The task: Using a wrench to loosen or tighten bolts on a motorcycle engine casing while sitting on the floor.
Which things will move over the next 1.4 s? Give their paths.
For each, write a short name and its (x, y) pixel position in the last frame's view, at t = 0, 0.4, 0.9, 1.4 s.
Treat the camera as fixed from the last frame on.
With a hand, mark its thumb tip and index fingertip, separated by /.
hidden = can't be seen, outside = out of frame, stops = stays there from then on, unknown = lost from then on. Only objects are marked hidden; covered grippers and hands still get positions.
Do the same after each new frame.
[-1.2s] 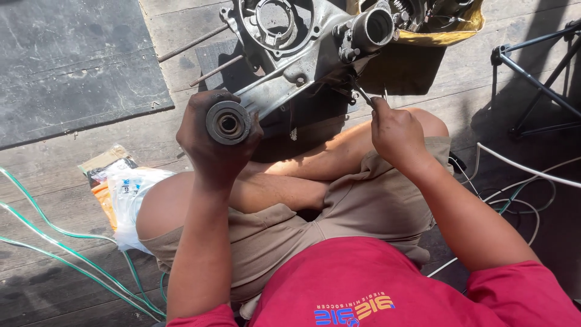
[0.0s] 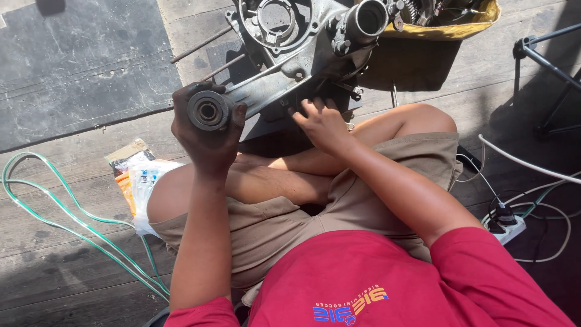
silver motorcycle engine casing: (300, 56) (287, 54) (280, 49) (269, 48)
small dark wrench: hidden (317, 130) (386, 85) (370, 88)
left hand: (247, 103)/(210, 91) (246, 107)/(208, 93) (240, 120)/(205, 92) (239, 124)/(205, 93)
right hand: (306, 122)/(298, 115) (330, 134)/(324, 123) (388, 96)/(383, 81) (368, 98)/(365, 92)

